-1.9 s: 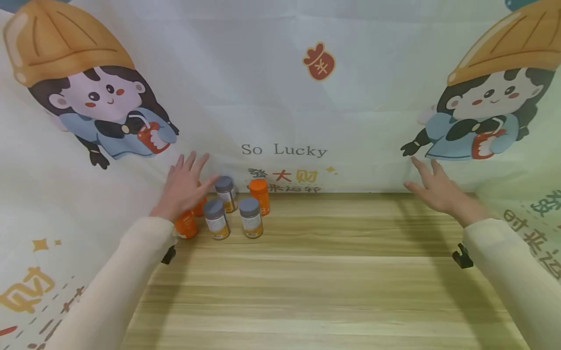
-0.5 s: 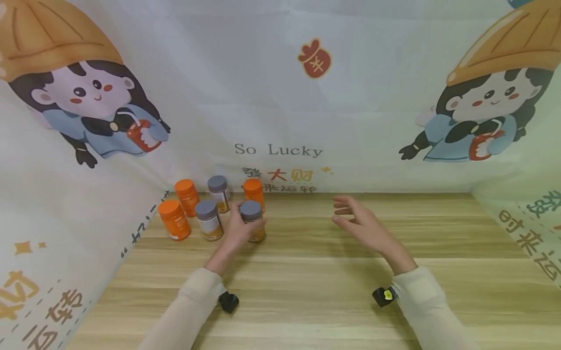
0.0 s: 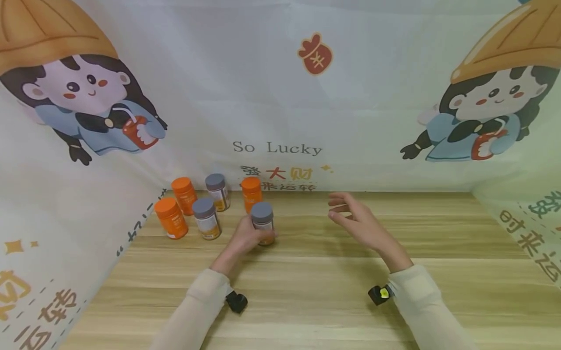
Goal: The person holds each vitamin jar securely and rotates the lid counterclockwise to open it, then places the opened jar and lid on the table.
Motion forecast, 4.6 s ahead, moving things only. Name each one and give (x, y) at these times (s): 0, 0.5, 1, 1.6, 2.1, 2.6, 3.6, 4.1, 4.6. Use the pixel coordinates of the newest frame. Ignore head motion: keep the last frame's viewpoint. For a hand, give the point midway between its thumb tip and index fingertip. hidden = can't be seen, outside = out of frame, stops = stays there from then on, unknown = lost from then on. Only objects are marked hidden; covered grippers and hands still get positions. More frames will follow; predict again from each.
white-labeled vitamin jar: (265, 228) (279, 235) (300, 243) (305, 252) (308, 254) stops
gray jar lid: (261, 211) (281, 217) (307, 232) (318, 237) (320, 240) stops
left hand: (265, 219) (281, 226) (301, 240) (310, 250) (310, 252) (312, 254) (313, 261) stops
right hand: (318, 201) (317, 203) (310, 215) (303, 234) (310, 237) stops

